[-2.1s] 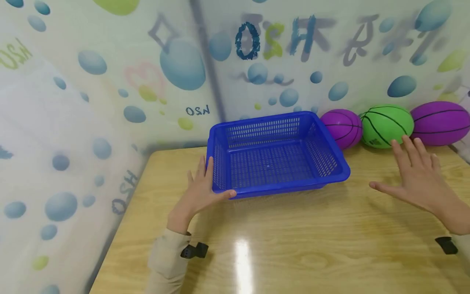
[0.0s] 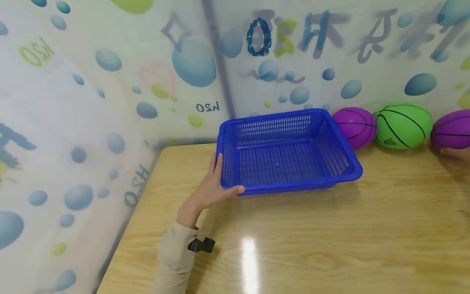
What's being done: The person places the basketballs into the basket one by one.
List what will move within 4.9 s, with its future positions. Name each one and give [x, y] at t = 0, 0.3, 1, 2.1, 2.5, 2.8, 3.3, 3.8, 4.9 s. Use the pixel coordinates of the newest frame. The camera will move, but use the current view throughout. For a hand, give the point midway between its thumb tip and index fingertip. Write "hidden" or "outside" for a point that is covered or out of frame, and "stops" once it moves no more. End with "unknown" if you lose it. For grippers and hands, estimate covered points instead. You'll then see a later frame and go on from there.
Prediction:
purple basketball: hidden hidden [425, 92] [306, 157] [307, 159] [291, 164] stops

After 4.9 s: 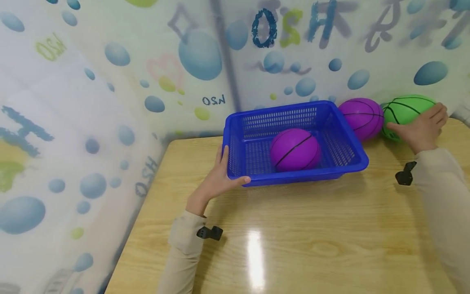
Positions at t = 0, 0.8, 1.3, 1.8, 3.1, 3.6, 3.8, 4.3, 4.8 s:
green basketball: [410, 118] [411, 116] [404, 96] [392, 66] [309, 118] stops

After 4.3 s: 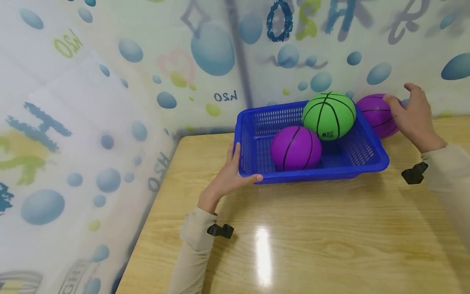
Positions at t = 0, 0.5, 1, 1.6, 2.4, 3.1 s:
purple basketball: [380, 115] [390, 116] [390, 117] [391, 117] [411, 95] hidden
right hand: [395, 89] [396, 109] [395, 112] [397, 113] [420, 95] unknown

